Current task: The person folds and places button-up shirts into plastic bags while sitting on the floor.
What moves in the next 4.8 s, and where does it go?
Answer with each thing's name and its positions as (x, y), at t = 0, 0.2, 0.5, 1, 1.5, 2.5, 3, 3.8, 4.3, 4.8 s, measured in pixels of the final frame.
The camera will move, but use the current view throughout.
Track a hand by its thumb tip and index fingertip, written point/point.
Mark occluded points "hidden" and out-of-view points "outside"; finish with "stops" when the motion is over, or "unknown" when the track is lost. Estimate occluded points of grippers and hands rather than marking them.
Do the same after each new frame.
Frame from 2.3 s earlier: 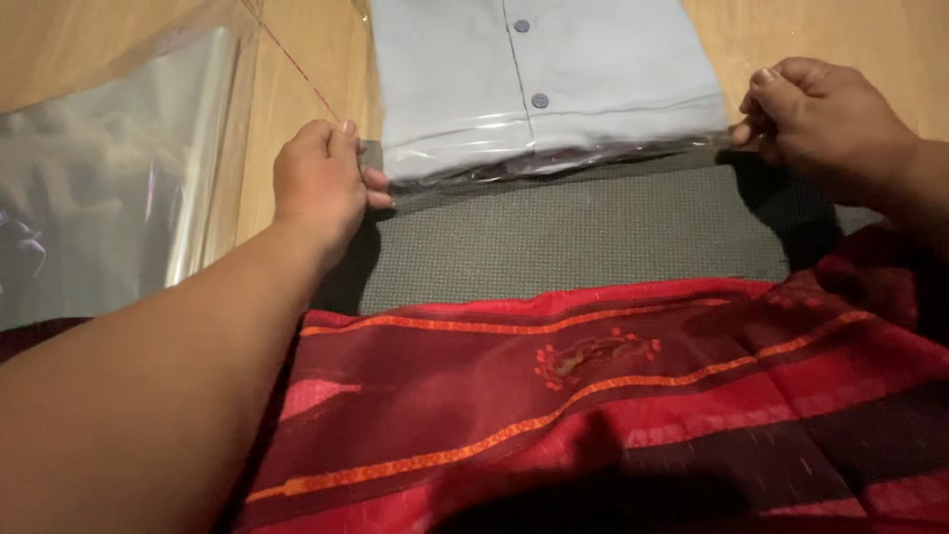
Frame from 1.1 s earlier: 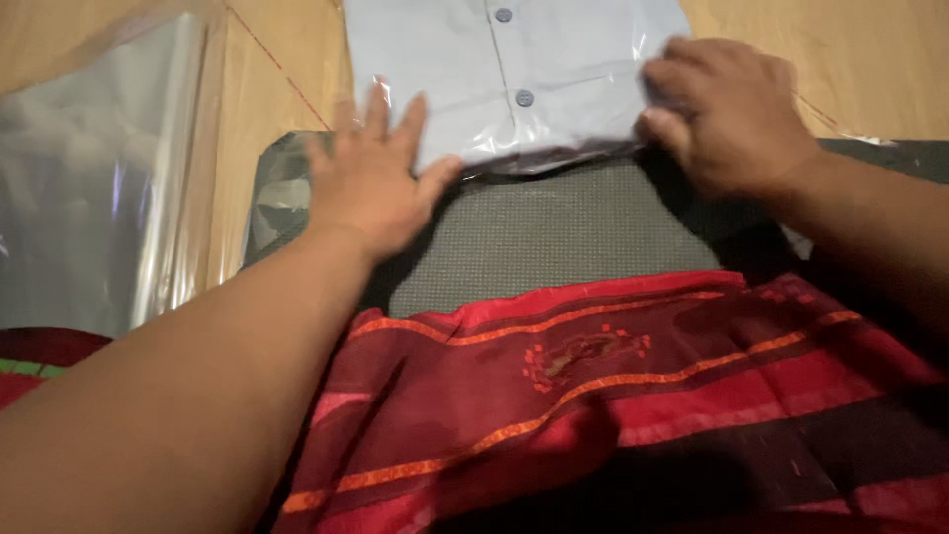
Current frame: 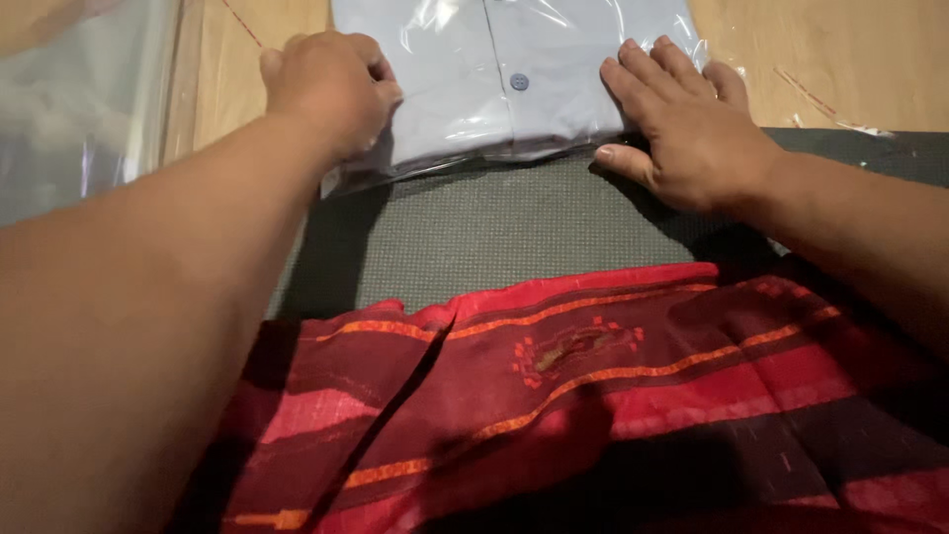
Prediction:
bagged light blue shirt with WARI name tag: (507, 59) (508, 60) (509, 58) (511, 55) (509, 51) (516, 34) (508, 50) (493, 93) (542, 89) (560, 96)
left hand: (396, 86)/(390, 100) (394, 101)/(377, 88) (366, 87)/(361, 111) (368, 77)/(360, 95) (341, 68)/(319, 79) (560, 183)/(542, 55) outside (435, 160)/(424, 175) (391, 155)/(389, 173) (412, 153)/(411, 179)
right hand: (601, 155)/(606, 68) (600, 162)/(608, 68) (600, 159)/(610, 66) (602, 161)/(610, 69) (599, 159)/(608, 68) (699, 85)/(727, 89) (671, 51)/(607, 136) (632, 146)/(648, 145) (642, 120)/(669, 139) (681, 139)/(693, 124)

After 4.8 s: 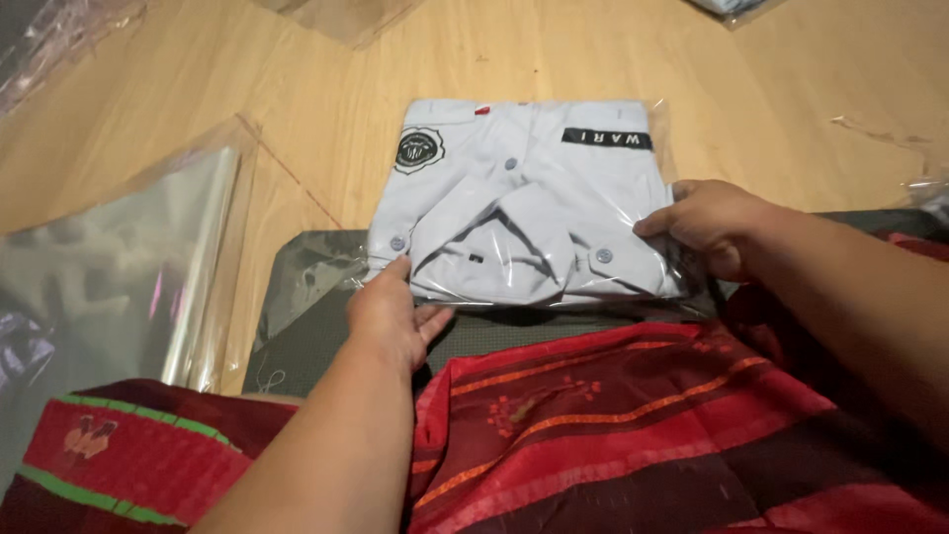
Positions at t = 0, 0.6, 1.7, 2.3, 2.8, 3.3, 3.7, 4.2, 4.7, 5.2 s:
bagged light blue shirt with WARI name tag: (522, 202) (533, 192) hidden outside stops
light blue shirt with M. ADI KUSUMA name tag: hidden hidden hidden hidden hidden outside hidden outside outside (515, 254)
left hand: (404, 254)/(402, 273) (405, 245)/(396, 269) (477, 272)/(454, 282) (794, 190)/(779, 183) outside outside outside outside (660, 51)/(671, 4) (411, 291)/(396, 281)
right hand: (619, 235)/(627, 222) (611, 183)/(623, 183) (788, 214)/(790, 186) outside outside outside outside outside (870, 231)/(842, 257) (669, 224)/(679, 261)

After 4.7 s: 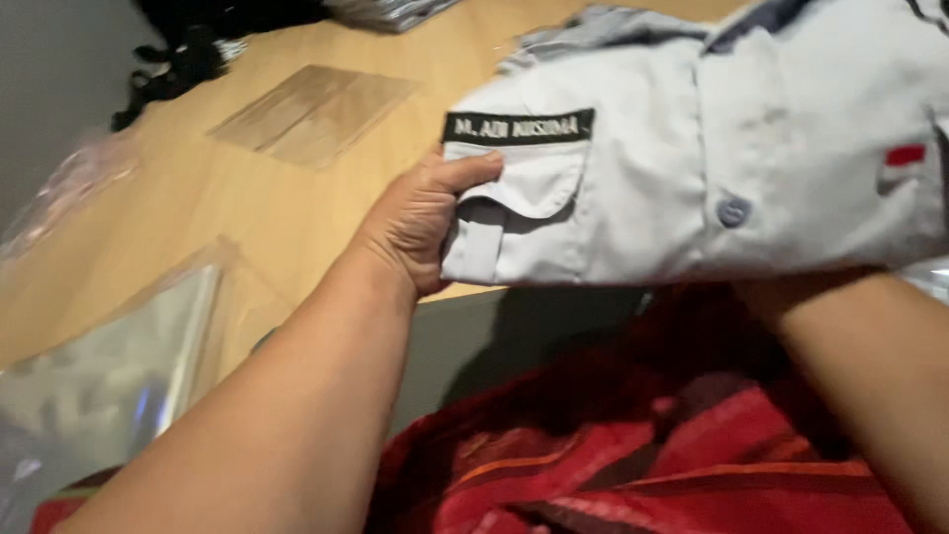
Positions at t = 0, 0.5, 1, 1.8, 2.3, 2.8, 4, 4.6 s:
light blue shirt with M. ADI KUSUMA name tag: (712, 156) (449, 320) (445, 327) (460, 294) (465, 310) (455, 320) (553, 240) (535, 265)
clear plastic bag: hidden hidden hidden hidden hidden (127, 384) (269, 325) (325, 340)
left hand: (510, 168)/(520, 134) (378, 365)/(366, 359) (336, 303)/(322, 339) (470, 261)/(461, 275) (474, 318)/(480, 293) (216, 398)/(180, 399) (299, 359)/(283, 346) (320, 276)/(303, 322)
right hand: (727, 266)/(719, 289) (592, 278)/(607, 309) (532, 291)/(561, 297) (461, 299)/(481, 284) (493, 322)/(444, 228) (492, 313)/(509, 314) (578, 225)/(595, 221) (552, 259)/(570, 254)

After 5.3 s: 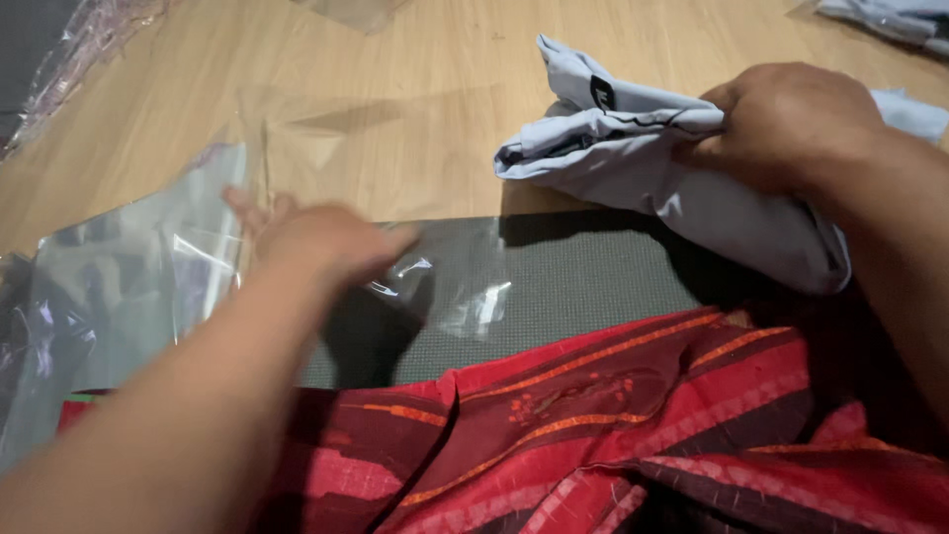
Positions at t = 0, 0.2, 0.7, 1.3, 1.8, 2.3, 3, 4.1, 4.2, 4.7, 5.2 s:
light blue shirt with M. ADI KUSUMA name tag: (682, 166) (687, 158) (738, 141) (702, 151) (682, 172) (656, 170) (597, 223) (572, 223) (571, 226) (602, 201) (575, 243)
clear plastic bag: (363, 215) (425, 170) (375, 160) (384, 152) (395, 153) (406, 152) (387, 166) (347, 83) (346, 76) (372, 66) (338, 101)
left hand: (427, 222)/(345, 239) (546, 251)/(507, 214) (513, 250)/(475, 244) (468, 239)/(454, 238) (441, 222)/(440, 238) (427, 193)/(430, 207) (386, 143)/(375, 181) (383, 192)/(383, 177) (356, 186)/(376, 153) (409, 204)/(439, 153) (320, 84)/(386, 171)
right hand: (679, 155)/(709, 150) (683, 152)/(709, 144) (742, 125)/(758, 97) (706, 143)/(715, 144) (681, 169)/(686, 162) (658, 166)/(657, 169) (614, 205)/(623, 212) (587, 216)/(580, 213) (574, 219)/(567, 215) (592, 164)/(599, 156) (540, 186)/(538, 184)

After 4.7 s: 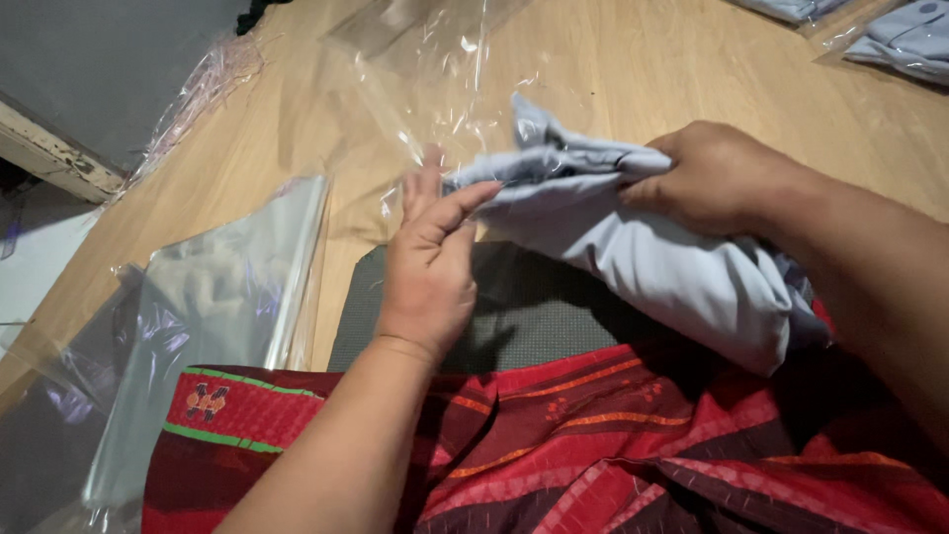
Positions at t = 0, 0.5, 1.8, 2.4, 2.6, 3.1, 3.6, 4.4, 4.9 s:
light blue shirt with M. ADI KUSUMA name tag: (638, 230) (612, 264) (529, 274) (556, 277) (555, 278) (543, 265) (564, 237) (555, 257) (545, 256)
clear plastic bag: (445, 119) (416, 146) (450, 187) (493, 183) (522, 182) (535, 180) (546, 195) (524, 226) (523, 232)
left hand: (469, 229)/(497, 187) (413, 135)/(449, 202) (318, 158)/(421, 195) (471, 219)/(443, 269) (541, 186)/(456, 236) (531, 134)/(496, 214) (532, 230)/(508, 236) (496, 270)/(444, 280) (482, 263)/(438, 280)
right hand: (627, 197)/(635, 191) (581, 215)/(580, 214) (513, 257)/(506, 245) (546, 259)/(560, 227) (538, 254)/(547, 236) (530, 245)/(542, 215) (573, 184)/(587, 162) (522, 368)/(500, 312) (516, 309)/(506, 260)

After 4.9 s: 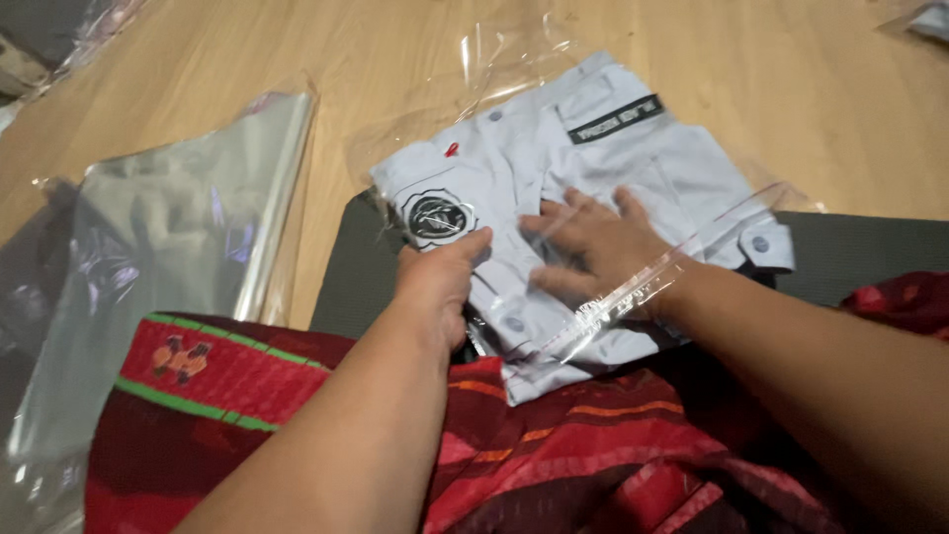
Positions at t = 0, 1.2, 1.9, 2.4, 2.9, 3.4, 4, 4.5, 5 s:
light blue shirt with M. ADI KUSUMA name tag: (571, 223) (611, 237) (529, 175) (550, 184) (510, 156) (657, 22) (516, 157) (530, 149) (570, 191)
clear plastic bag: (549, 193) (587, 191) (525, 160) (546, 165) (508, 138) (652, 16) (512, 145) (525, 142) (567, 183)
left hand: (504, 224)/(444, 237) (527, 254)/(519, 257) (461, 220)/(453, 245) (456, 258)/(450, 271) (567, 198)/(547, 184) outside (446, 242)/(435, 270) (445, 240)/(437, 196) (468, 308)/(465, 308)
right hand: (532, 278)/(521, 222) (744, 239)/(743, 244) (696, 186)/(700, 204) (701, 213)/(675, 205) (586, 220)/(572, 208) (705, 82)/(635, 111) (674, 223)/(706, 176) (705, 128)/(715, 124) (750, 242)/(761, 226)

